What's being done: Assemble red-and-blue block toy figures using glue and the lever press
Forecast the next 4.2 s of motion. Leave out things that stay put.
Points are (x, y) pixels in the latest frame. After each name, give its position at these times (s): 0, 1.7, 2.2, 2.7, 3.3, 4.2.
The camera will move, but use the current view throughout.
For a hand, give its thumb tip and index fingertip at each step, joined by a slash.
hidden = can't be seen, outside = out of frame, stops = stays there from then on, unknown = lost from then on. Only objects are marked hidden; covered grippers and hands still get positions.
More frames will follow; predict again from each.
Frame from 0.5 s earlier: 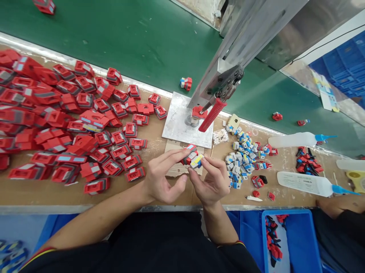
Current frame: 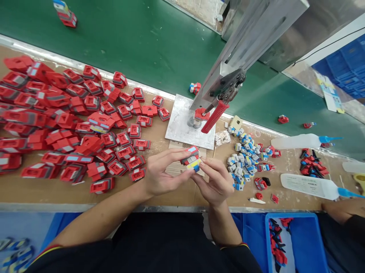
red press lever handle: (214, 117) (278, 92) outside stops
red toy torso block: (190, 155) (183, 122) (183, 122) (189, 134) (187, 137) (145, 139)
white, yellow and blue toy waist block: (194, 165) (182, 128) (182, 128) (184, 141) (180, 146) (141, 152)
red-and-blue block toy figure: (201, 115) (201, 115) (201, 115) (217, 131) (258, 169) (234, 99)
left hand: (194, 172)/(195, 156) (181, 134)/(198, 123) (181, 132)/(196, 124) (186, 147)/(198, 136) (180, 149)/(191, 132) (146, 159)/(146, 130)
right hand: (193, 175)/(204, 159) outside/(262, 62) (235, 100)/(225, 102) (212, 136)/(213, 122) (247, 174)/(247, 165) (222, 103)/(228, 97)

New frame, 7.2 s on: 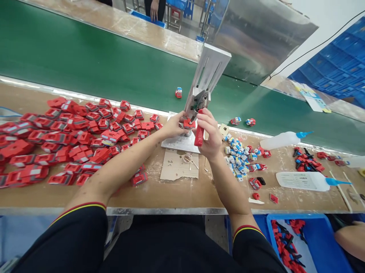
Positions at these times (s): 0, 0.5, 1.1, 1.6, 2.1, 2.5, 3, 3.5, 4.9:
red press lever handle: (200, 130) (202, 126) (203, 125) (194, 124) stops
red toy torso block: (148, 126) (148, 126) (148, 126) (148, 126) (149, 126) (148, 117) (168, 148) (177, 159) (179, 165)
thin wooden glue swab: hidden hidden hidden hidden (194, 164) (191, 163) (188, 160) (197, 153) (185, 158)
right hand: (195, 130)/(195, 119) (200, 125)/(200, 112) (200, 127)/(195, 117) (182, 133)/(186, 130) (201, 166)/(202, 162) (191, 164)/(189, 163) (186, 156)/(183, 158) (202, 153)/(207, 155) (190, 158)/(194, 161)

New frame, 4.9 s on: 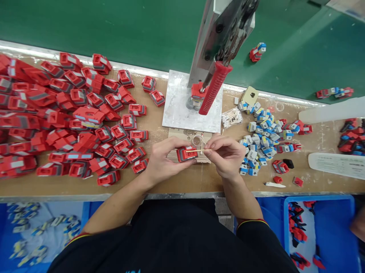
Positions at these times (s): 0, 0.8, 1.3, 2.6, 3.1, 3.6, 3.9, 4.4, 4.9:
red toy torso block: (186, 154) (184, 152) (180, 144) (185, 148) (184, 147) (183, 147) (183, 147) (182, 142) (182, 142)
thin wooden glue swab: (196, 151) (202, 147) (203, 141) (196, 145) (199, 144) (196, 145) (201, 144) (201, 140) (201, 140)
left hand: (197, 158)/(193, 148) (195, 155)/(191, 147) (190, 147)/(185, 138) (194, 153)/(192, 143) (192, 151)/(191, 143) (193, 150)/(190, 143) (192, 150)/(189, 142) (188, 147)/(185, 136) (187, 146)/(185, 137)
right hand: (203, 149)/(208, 153) (206, 146)/(211, 152) (208, 141)/(210, 145) (202, 144)/(207, 149) (202, 143)/(209, 147) (201, 145)/(206, 150) (208, 143)/(213, 148) (201, 139)/(202, 143) (202, 139)/(203, 143)

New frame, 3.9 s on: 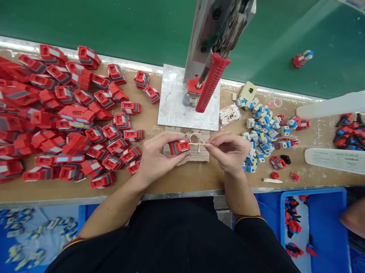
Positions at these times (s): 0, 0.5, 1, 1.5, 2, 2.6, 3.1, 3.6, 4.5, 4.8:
red toy torso block: (179, 147) (178, 142) (177, 142) (181, 146) (181, 147) (179, 147) (178, 144) (171, 137) (176, 145) (177, 144)
white, yellow and blue toy waist block: hidden hidden hidden hidden hidden hidden hidden (255, 138) (206, 153) (192, 150)
thin wooden glue swab: (198, 143) (199, 138) (199, 139) (196, 149) (191, 150) (195, 148) (201, 140) (211, 146) hidden hidden
left hand: (189, 149)/(186, 141) (185, 146)/(182, 135) (184, 145)/(182, 136) (190, 150)/(188, 142) (191, 151)/(188, 142) (186, 148)/(187, 141) (186, 147)/(184, 137) (180, 145)/(164, 126) (178, 153)/(180, 129) (186, 155)/(176, 138)
right hand: (206, 142)/(211, 148) (199, 138)/(200, 142) (200, 137)/(200, 142) (203, 147)/(212, 149) (193, 148)/(203, 151) (196, 147)/(205, 150) (205, 142)/(206, 147) (249, 138)/(246, 134) (196, 170)/(198, 146) (180, 156)/(187, 146)

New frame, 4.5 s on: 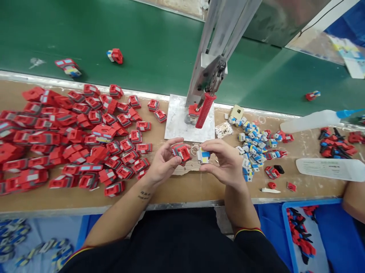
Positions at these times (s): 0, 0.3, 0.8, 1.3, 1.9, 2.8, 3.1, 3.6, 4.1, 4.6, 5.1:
red press lever handle: (205, 111) (205, 111) (205, 111) (205, 111) (205, 111) (205, 110) (232, 111) hidden hidden hidden hidden
red toy torso block: (193, 111) (193, 111) (193, 111) (193, 111) (193, 111) (193, 111) (193, 111) (185, 127) (203, 149) (206, 152) (211, 157)
white, yellow and blue toy waist block: hidden hidden hidden hidden hidden hidden hidden hidden (209, 162) (208, 166) (214, 172)
red toy torso block: (181, 153) (182, 153) (183, 155) (184, 157) (187, 160) (188, 123) (193, 120) (175, 135) (190, 162) (193, 167) (196, 171)
white, yellow and blue toy waist block: (204, 157) (194, 156) (193, 159) (186, 169) (188, 173) (187, 129) (191, 128) (167, 143) (179, 171) (181, 177) (186, 181)
left hand: (183, 159)/(184, 141) (189, 161)/(181, 148) (186, 162)/(179, 147) (191, 184)/(184, 151) (193, 186)/(187, 151) (186, 137)/(191, 122) (190, 136)/(196, 121) (166, 157)/(178, 134) (174, 193)/(192, 160) (178, 199)/(195, 166) (181, 205)/(197, 170)
right hand: (198, 170)/(199, 152) (185, 160)/(190, 154) (185, 160)/(184, 157) (186, 172)/(182, 146) (193, 182)/(186, 151) (197, 140)/(191, 126) (251, 158)/(226, 116) (245, 117)/(257, 74) (203, 166)/(206, 146) (208, 170)/(208, 143) (209, 178)/(211, 150)

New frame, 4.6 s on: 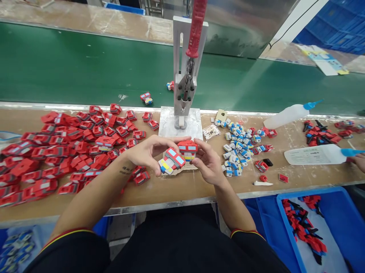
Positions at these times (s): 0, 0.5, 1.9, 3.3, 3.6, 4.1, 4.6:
red press lever handle: (197, 27) (197, 27) (197, 27) (186, 117) (187, 118) (185, 114) (185, 114)
red toy torso block: (188, 147) (191, 150) (211, 147) (211, 147) (211, 147) (211, 147) (216, 146)
white, yellow and blue toy waist block: (189, 157) (192, 160) (215, 144) hidden hidden hidden (224, 146)
red toy torso block: (175, 158) (177, 160) (182, 116) (183, 116) (184, 116) (179, 115) (178, 117)
left hand: (163, 183)/(178, 158) (164, 185)/(179, 161) (182, 124)/(180, 112) (184, 123)/(183, 113) (185, 124)/(183, 113) (182, 124)/(182, 113) (166, 157)/(170, 147)
right hand: (190, 162)/(190, 140) (190, 167)/(191, 145) (212, 83)/(219, 53) (179, 122)/(181, 108) (179, 124)/(180, 110) (192, 126)/(191, 117) (215, 149)/(213, 145)

